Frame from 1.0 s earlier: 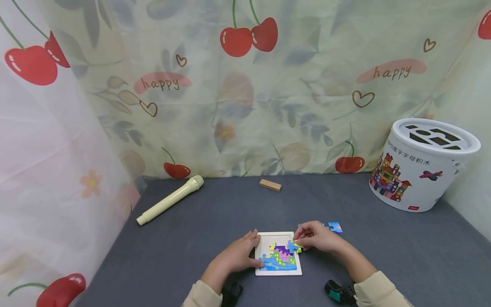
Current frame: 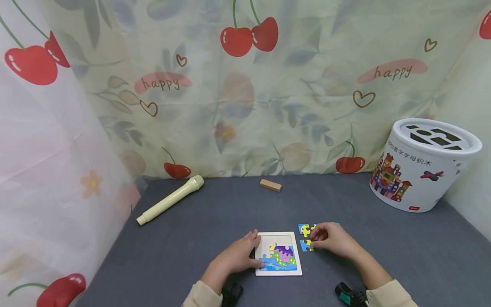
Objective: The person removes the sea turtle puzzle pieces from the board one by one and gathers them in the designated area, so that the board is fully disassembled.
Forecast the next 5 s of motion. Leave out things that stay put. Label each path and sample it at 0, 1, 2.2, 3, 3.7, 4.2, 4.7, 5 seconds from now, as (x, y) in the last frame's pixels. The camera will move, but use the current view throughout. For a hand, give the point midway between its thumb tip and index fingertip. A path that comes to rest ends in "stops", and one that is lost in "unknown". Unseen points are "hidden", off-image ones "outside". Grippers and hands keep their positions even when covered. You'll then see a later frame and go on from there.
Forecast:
yellow, green and purple puzzle piece: (276, 252) (276, 252) (276, 252) (276, 250) (276, 247) (292, 244) (311, 241) (321, 241)
right hand: (307, 239) (307, 243) (280, 240) (274, 244) (275, 239) (290, 235) (306, 233) (315, 232)

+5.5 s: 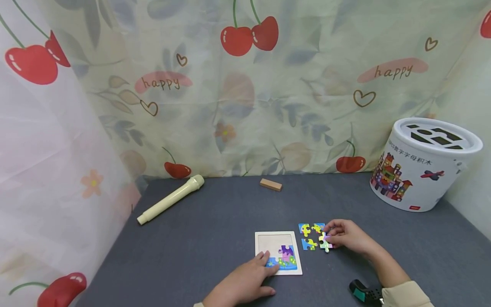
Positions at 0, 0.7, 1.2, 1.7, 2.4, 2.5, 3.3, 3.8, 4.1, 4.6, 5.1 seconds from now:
purple and pink puzzle piece: (287, 251) (287, 251) (287, 251) (287, 251) (287, 251) (287, 251) (287, 251) (287, 250) (288, 250) (299, 248) (322, 244)
right hand: (320, 232) (323, 237) (321, 242) (321, 242) (295, 239) (290, 239) (285, 246) (285, 244) (285, 243) (297, 241) (317, 236)

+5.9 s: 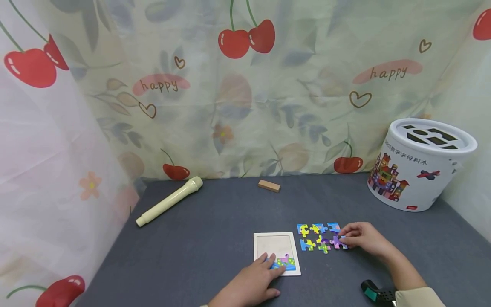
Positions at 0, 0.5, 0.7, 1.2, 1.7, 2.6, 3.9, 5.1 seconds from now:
blue corner puzzle piece: hidden hidden hidden hidden hidden (265, 263) (264, 264) (281, 257)
left hand: (283, 277) (282, 277) (283, 277) (283, 277) (282, 277) (262, 256) stops
right hand: (334, 234) (335, 235) (336, 236) (337, 240) (337, 240) (296, 233) (264, 256) (279, 247)

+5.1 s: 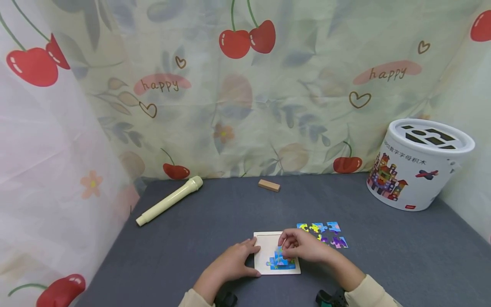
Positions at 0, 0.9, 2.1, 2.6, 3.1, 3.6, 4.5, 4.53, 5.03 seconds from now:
blue corner puzzle piece: (281, 256) (310, 258) stops
right hand: (279, 246) (306, 247) (309, 256) (309, 256) (298, 251) (278, 252) (278, 258) stops

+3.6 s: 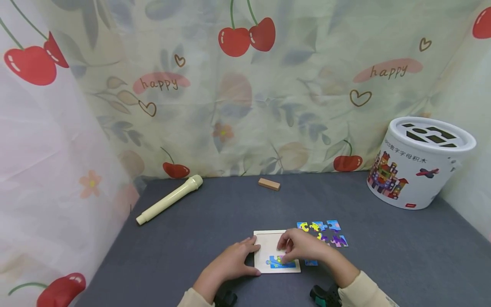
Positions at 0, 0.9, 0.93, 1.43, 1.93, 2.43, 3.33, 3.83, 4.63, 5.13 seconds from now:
blue puzzle piece with green patch: (276, 262) (275, 262) (275, 262) (275, 262) (277, 261) (288, 260) (323, 255) (328, 259) stops
right hand: (278, 251) (278, 257) (278, 257) (278, 256) (278, 253) (290, 250) (322, 245) (326, 249) (328, 257) (327, 256)

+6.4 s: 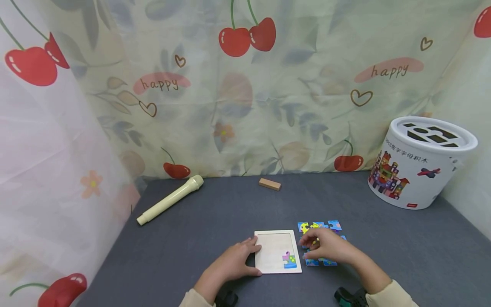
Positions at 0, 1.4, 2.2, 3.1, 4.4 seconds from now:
pink, green and blue corner puzzle piece: (289, 261) (289, 261) (289, 261) (304, 258) (349, 256)
right hand: (299, 248) (287, 255) (287, 255) (299, 246) (341, 244)

